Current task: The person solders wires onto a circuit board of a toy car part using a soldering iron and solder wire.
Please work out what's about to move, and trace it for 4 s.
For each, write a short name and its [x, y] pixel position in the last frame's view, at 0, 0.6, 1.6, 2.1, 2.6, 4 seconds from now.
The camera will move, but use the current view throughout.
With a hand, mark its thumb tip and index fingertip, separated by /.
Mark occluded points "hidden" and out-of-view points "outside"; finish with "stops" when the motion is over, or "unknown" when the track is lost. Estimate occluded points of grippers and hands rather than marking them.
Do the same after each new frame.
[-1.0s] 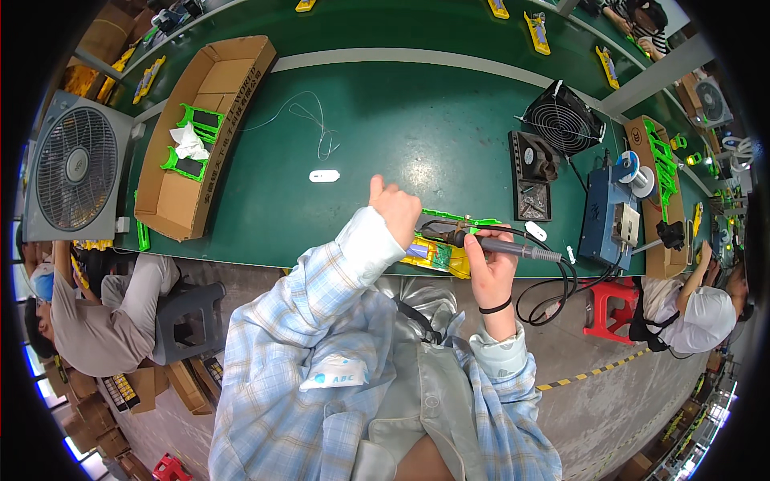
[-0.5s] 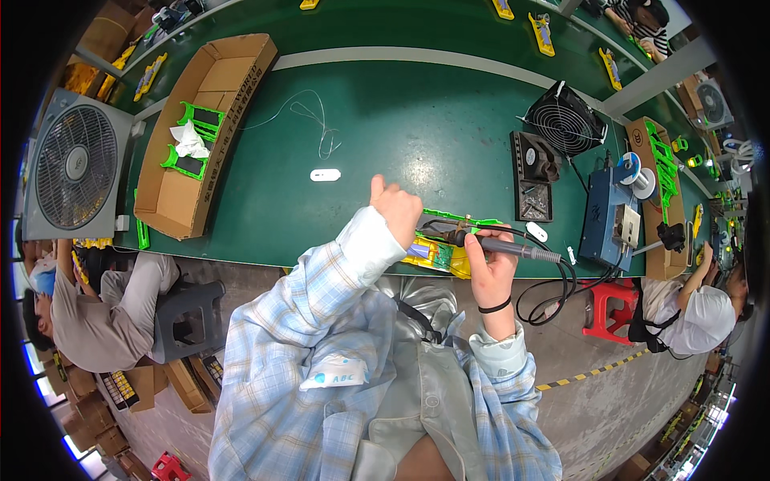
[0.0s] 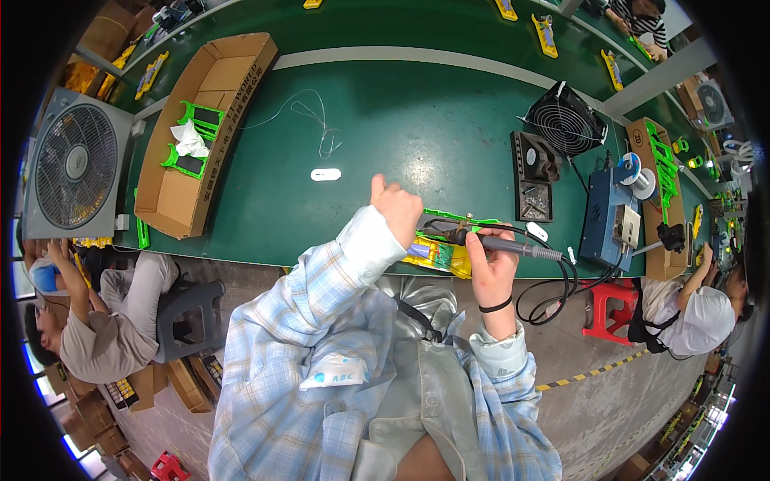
gray soldering iron: [497, 244] [498, 246] [498, 245] [499, 246] [525, 256] [558, 294]
left hand: [403, 220]/[402, 220] [401, 221]/[404, 224] [402, 221]/[404, 224] [403, 220]/[404, 220] [400, 220]/[403, 223] [432, 215]/[431, 200]
right hand: [469, 237]/[479, 234] [471, 238]/[481, 236] [470, 237]/[481, 236] [472, 238]/[482, 237] [502, 249]/[512, 243] [544, 283]/[554, 280]

